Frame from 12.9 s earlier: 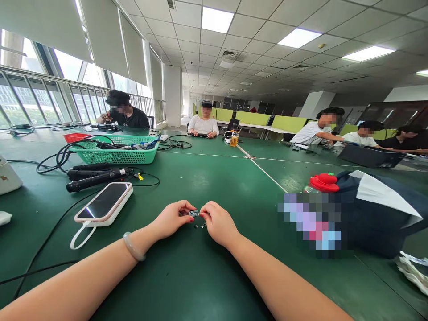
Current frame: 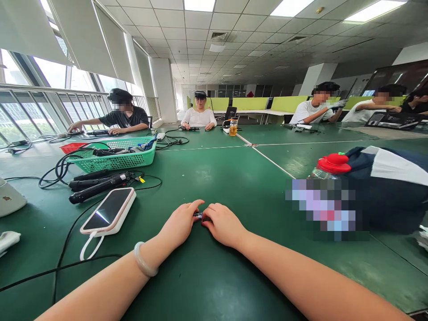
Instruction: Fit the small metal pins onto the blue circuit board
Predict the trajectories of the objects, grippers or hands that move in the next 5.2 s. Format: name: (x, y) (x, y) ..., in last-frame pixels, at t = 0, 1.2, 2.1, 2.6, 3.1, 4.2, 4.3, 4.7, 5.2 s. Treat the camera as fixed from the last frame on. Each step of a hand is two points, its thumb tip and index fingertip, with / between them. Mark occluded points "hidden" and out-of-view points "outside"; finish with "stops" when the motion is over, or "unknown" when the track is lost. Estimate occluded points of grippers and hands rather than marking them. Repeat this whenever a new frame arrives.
right hand: (204, 221)/(204, 222) (210, 215)/(210, 216) (208, 213)/(206, 217) (210, 215)/(207, 219) (206, 221)/(205, 223) (212, 213)/(200, 204) (217, 210)/(208, 205) (219, 216)/(218, 219) (217, 216)/(217, 220)

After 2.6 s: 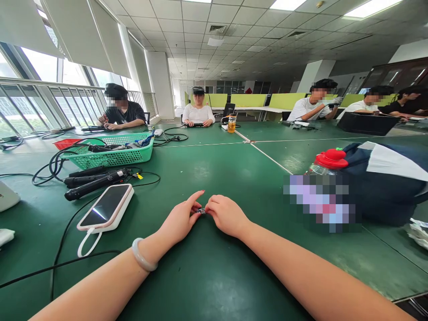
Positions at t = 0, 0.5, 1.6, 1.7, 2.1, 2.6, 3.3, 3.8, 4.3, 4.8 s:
left hand: (199, 213)/(203, 193) (196, 212)/(200, 193) (199, 209)/(197, 194) (199, 210)/(198, 193) (200, 215)/(202, 194) (200, 216)/(204, 195) (202, 217)/(205, 195) (202, 214)/(204, 194) (202, 211)/(205, 204) (205, 219)/(209, 212)
right hand: (209, 211)/(206, 214) (205, 216)/(204, 219) (212, 208)/(199, 200) (216, 206)/(207, 201) (217, 211)/(217, 214) (216, 211)/(216, 215) (209, 211)/(207, 215) (207, 216)/(206, 213) (202, 218)/(204, 216) (204, 220)/(208, 223)

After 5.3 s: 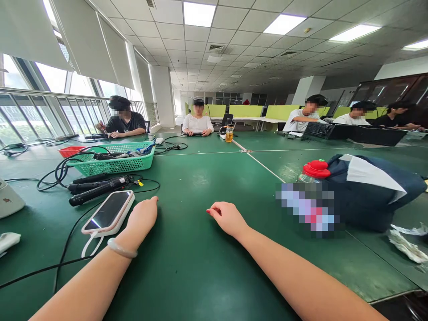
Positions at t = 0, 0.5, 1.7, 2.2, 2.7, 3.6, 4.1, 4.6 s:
left hand: (150, 207)/(157, 201) (147, 206)/(153, 205) (161, 203)/(162, 207) (197, 222)/(196, 228) (191, 218)/(190, 224) (201, 240)/(199, 247) (208, 232)/(206, 240) (202, 219)/(203, 226)
right hand: (209, 209)/(213, 218) (212, 209)/(216, 220) (210, 212)/(213, 220) (210, 212)/(211, 219) (210, 213)/(211, 219) (209, 213)/(211, 219) (208, 221)/(204, 219) (201, 227)/(203, 221)

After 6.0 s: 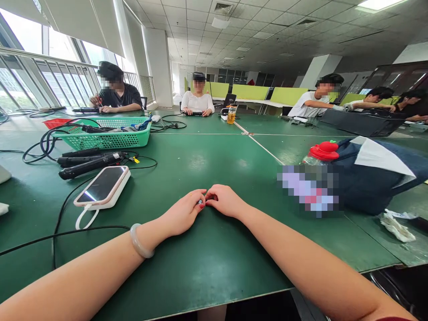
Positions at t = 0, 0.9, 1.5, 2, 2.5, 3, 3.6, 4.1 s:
left hand: (204, 203)/(205, 208) (196, 193)/(200, 187) (200, 198)/(203, 187) (201, 198)/(204, 188) (202, 199)/(204, 187) (196, 194)/(200, 191) (194, 197)/(200, 191) (196, 199)/(198, 193)
right hand: (206, 202)/(206, 203) (209, 189)/(204, 190) (203, 192)/(205, 197) (203, 192)/(204, 197) (201, 196)/(202, 200) (209, 197)/(209, 199) (204, 201)/(205, 204) (208, 197)/(206, 203)

